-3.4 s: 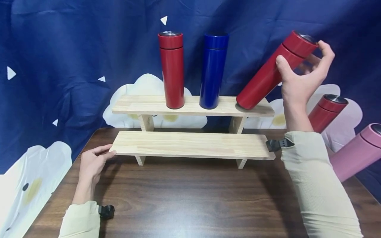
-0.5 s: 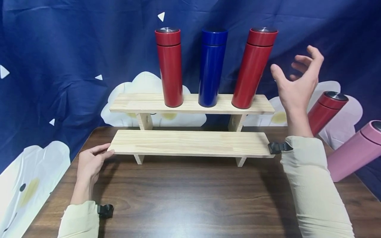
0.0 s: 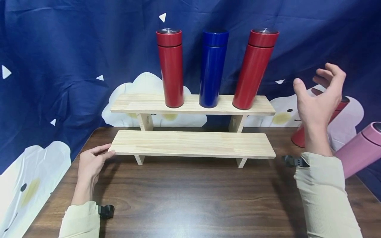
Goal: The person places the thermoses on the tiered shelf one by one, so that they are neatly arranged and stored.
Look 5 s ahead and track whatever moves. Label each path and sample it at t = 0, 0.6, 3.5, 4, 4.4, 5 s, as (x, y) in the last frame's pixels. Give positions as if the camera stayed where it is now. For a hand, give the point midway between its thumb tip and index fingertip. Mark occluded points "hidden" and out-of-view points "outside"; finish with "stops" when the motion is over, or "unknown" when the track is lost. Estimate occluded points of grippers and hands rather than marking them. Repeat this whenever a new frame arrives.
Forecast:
pink thermos: (357, 153) (357, 153) hidden hidden (334, 146) (325, 136)
right hand: (316, 71) (351, 81) unknown

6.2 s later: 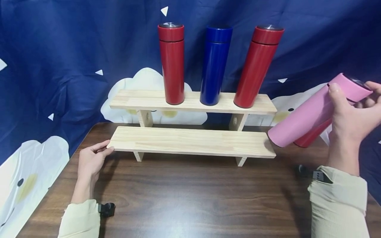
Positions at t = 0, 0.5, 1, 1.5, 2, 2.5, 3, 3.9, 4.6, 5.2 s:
pink thermos: (316, 111) (302, 106) (287, 104) (272, 104) (259, 106) (251, 105) (243, 103) (221, 102) (205, 107) (198, 109)
right hand: (351, 86) (335, 79) (318, 80) (302, 80) (286, 82) (279, 82) (268, 79) (240, 76) (219, 80) (207, 84)

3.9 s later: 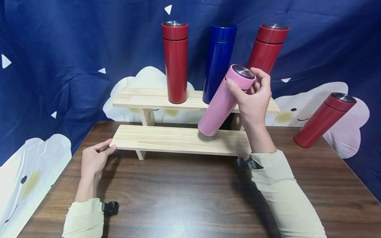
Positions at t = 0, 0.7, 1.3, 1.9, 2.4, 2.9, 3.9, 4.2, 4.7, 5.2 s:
pink thermos: (224, 101) (209, 106) (201, 109) (197, 109) stops
right hand: (244, 76) (223, 79) (211, 83) (203, 83) (201, 82) (201, 83) (204, 88) (212, 89) (231, 95) (254, 100)

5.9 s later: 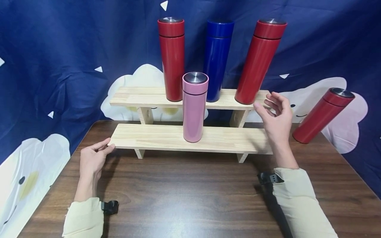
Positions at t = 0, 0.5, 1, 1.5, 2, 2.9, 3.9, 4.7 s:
right hand: (267, 99) (278, 101) (288, 103) (296, 107) (303, 111) (316, 120) (321, 124) (323, 119)

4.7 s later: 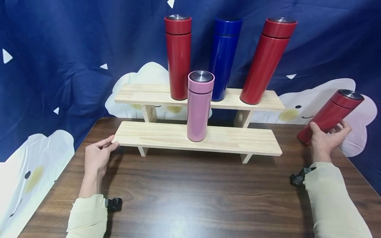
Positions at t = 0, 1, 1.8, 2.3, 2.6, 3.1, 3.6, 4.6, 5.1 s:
red thermos: (329, 117) (332, 116) (334, 109) (331, 107) (331, 107) (328, 108) (323, 106) (319, 100) (315, 100)
right hand: (330, 121) (332, 120) (333, 115) (330, 113) (330, 113) (326, 115) (321, 113) (315, 110) (311, 110)

